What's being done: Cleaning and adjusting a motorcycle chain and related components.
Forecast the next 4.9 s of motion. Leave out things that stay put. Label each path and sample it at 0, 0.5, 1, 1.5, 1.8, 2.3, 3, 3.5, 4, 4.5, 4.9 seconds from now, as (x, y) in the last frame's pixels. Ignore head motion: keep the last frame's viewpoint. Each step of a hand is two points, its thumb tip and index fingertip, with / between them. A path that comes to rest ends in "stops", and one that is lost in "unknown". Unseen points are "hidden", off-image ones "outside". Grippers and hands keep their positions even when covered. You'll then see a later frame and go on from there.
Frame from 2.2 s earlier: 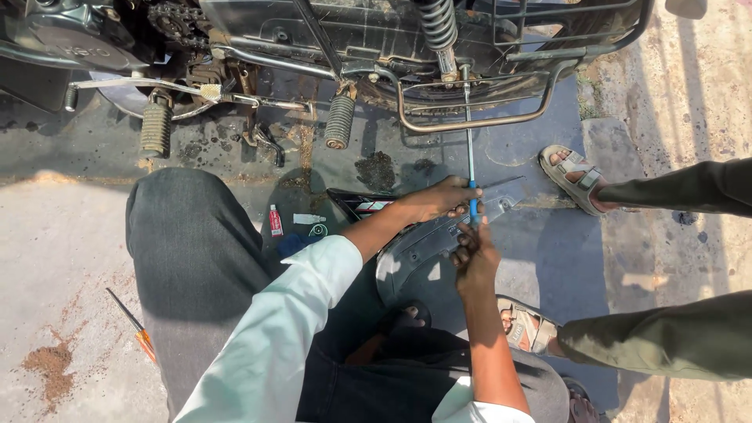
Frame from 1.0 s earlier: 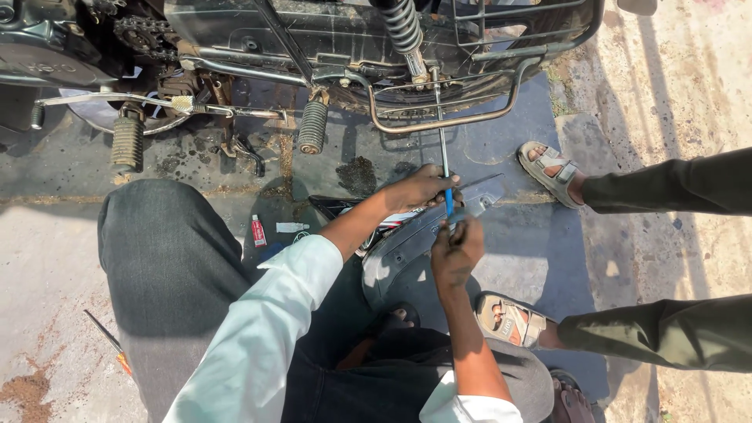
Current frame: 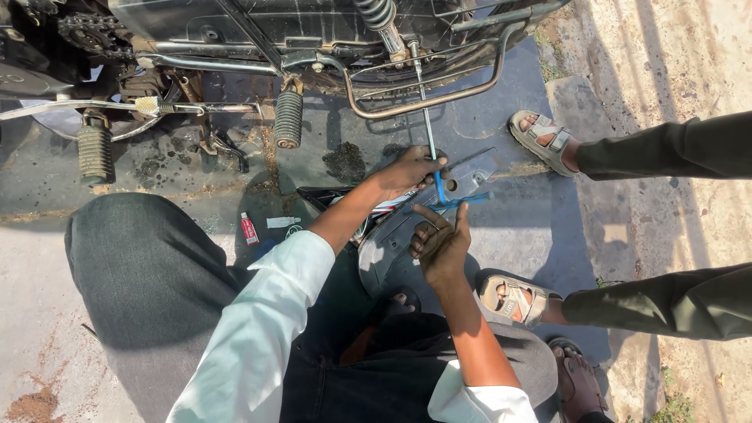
blue T-handle socket wrench: (430, 139) (426, 138) (424, 135) (426, 147) (431, 150) (425, 192) (364, 246) (317, 228) (310, 228) stops
left hand: (447, 163)/(446, 165) (443, 152)/(445, 155) (432, 132)/(444, 147) (402, 79)/(417, 82) (398, 65)/(412, 67) (367, 131)/(374, 134) (190, 171)/(193, 181) (133, 145)/(123, 126) (116, 137)/(115, 124) (119, 126)/(118, 114) (114, 118)/(112, 105)
right hand: (460, 206)/(417, 217) (423, 218)/(433, 217) (449, 210)/(428, 214) (453, 210)/(455, 205) (443, 201)/(447, 196) (483, 204)/(463, 211) (348, 229)/(352, 237) (332, 244)/(335, 239) (279, 137)/(283, 135) (266, 112)/(270, 100) (284, 141)/(280, 134)

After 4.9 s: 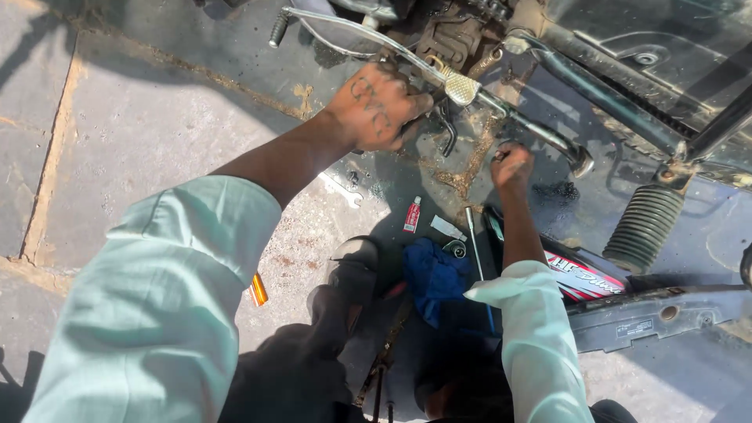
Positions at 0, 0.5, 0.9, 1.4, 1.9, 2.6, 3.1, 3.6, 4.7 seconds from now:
black motorcycle chain guard: (711, 41) (711, 41) (711, 41) (711, 41) (711, 41) (693, 40) (677, 53) (713, 12) outside
small metal bolt: hidden (329, 219) (329, 213) (328, 204) (328, 196) stops
left hand: (417, 121)/(422, 102) (309, 199)/(324, 204) (298, 226)/(296, 215) (294, 218)/(295, 197) (537, 120)/(511, 59) outside outside/(546, 6) outside outside
right hand: (498, 154)/(499, 144) (351, 210)/(343, 205) (349, 222)/(345, 217) (389, 243)/(389, 231) (697, 235)/(701, 226) outside outside outside outside

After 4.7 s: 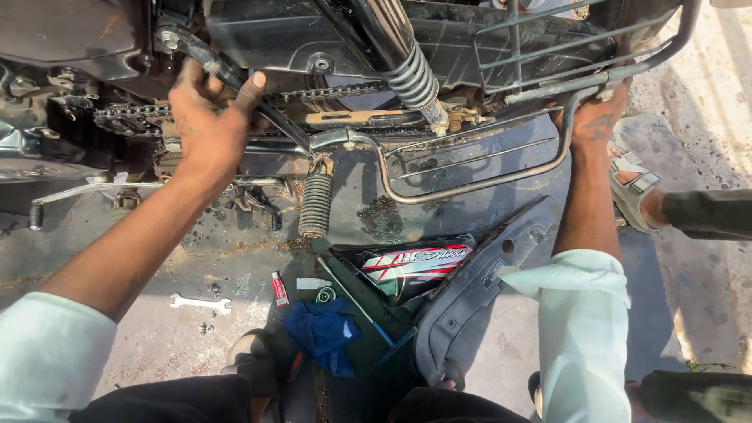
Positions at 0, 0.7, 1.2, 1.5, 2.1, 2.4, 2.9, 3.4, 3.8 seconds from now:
black motorcycle chain guard: (441, 47) (460, 47) (528, 55) (635, 73) (623, 200) (664, 394) outside (250, 408) outside
left hand: (259, 85)/(212, 70) (339, 85)/(210, 10) (444, 129)/(358, 29) (466, 143)/(436, 60) (448, 191)/(459, 152) (445, 218)/(442, 170) (236, 359)/(219, 263) (174, 418)/(124, 361) (187, 393)/(161, 352)
right hand: (559, 87)/(617, 43) (569, 96)/(637, 45) (711, 140)/(750, 120) (619, 161)/(692, 114) (620, 210)/(631, 188) (643, 339)/(634, 295) (545, 352)/(549, 323) (411, 312)/(407, 303) (388, 337)/(396, 314)

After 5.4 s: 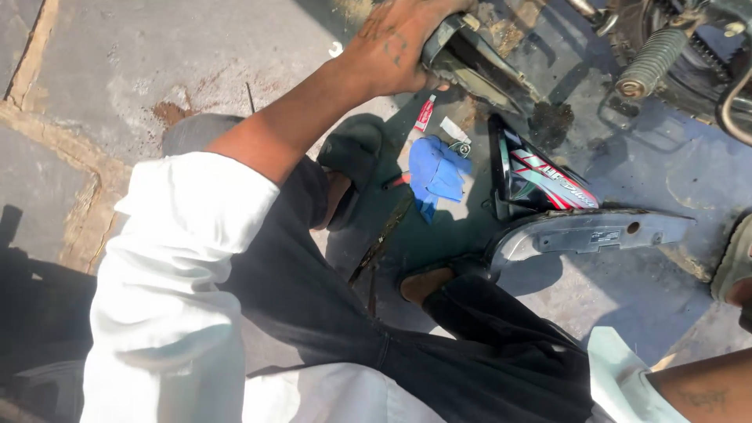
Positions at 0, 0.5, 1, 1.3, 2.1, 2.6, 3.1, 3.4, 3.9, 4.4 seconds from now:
black motorcycle chain guard: (482, 68) (487, 80) (500, 90) (509, 96) (521, 146) (527, 152) (539, 143) (535, 138) (532, 136) (529, 110)
orange-handled screwdriver: (250, 99) (250, 99) (250, 99) (250, 99) (250, 99) (249, 167) (166, 33) outside hidden hidden
left hand: (443, 86)/(465, 2) (439, 105)/(470, 34) unknown

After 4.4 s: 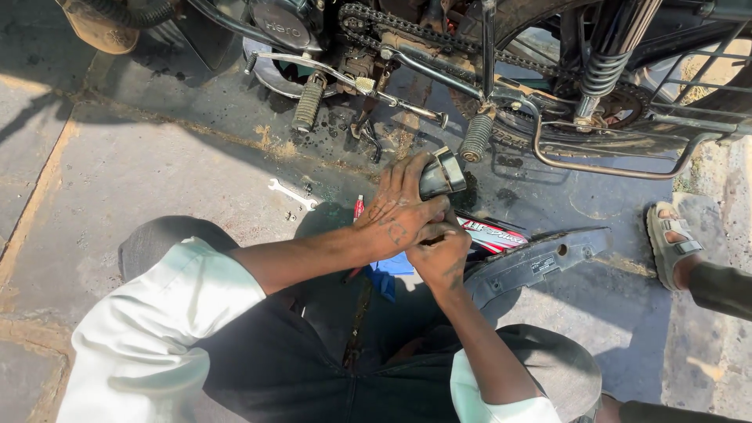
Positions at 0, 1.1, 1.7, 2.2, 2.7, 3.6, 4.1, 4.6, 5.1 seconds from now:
black motorcycle chain guard: (441, 176) (391, 187) stops
orange-handled screwdriver: hidden (459, 128) (451, 117) (448, 124) (445, 171) (386, 218) (377, 226) (381, 213) (387, 211)
left hand: (439, 232)/(439, 201) (356, 210)/(367, 171) (344, 207)/(359, 173) (345, 209)/(362, 172) (330, 174)/(364, 158) (319, 185)/(346, 155) (313, 179)/(349, 149) (318, 183)/(356, 158) (322, 184)/(357, 158)
right hand: (404, 224)/(418, 216) (457, 159)/(473, 132) (442, 148)/(458, 123) (442, 150)/(453, 127) (460, 186)/(467, 167) (381, 233)/(378, 217) (376, 245)/(381, 220) (376, 231)/(381, 210) (366, 231)/(371, 210)

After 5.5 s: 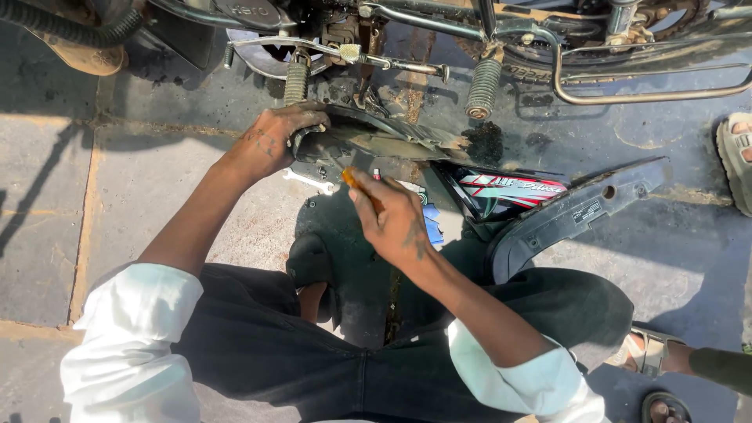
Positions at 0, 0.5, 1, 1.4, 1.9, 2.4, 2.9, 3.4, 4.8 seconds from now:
black motorcycle chain guard: (374, 136) (376, 136) (381, 140) (380, 135) (385, 138) (389, 146) (400, 149) (402, 135) (393, 141)
orange-handled screwdriver: (347, 174) (347, 179) (356, 175) (352, 173) (360, 175) (359, 186) (396, 176) (375, 184) (376, 199)
left hand: (291, 155)/(325, 116) (311, 148)/(324, 115) (310, 142)/(335, 118) (304, 140)/(341, 120) (307, 143)/(342, 124) (323, 165)/(331, 125) (322, 161)/(356, 141) (324, 166)/(362, 144) (315, 152)/(351, 137)
right hand: (358, 195)/(358, 171) (360, 201)/(359, 177) (364, 193)/(365, 171) (361, 192)/(362, 171) (367, 197)/(366, 173) (368, 206)/(367, 182) (390, 195)/(388, 178) (389, 199)/(388, 185) (395, 213)/(394, 192)

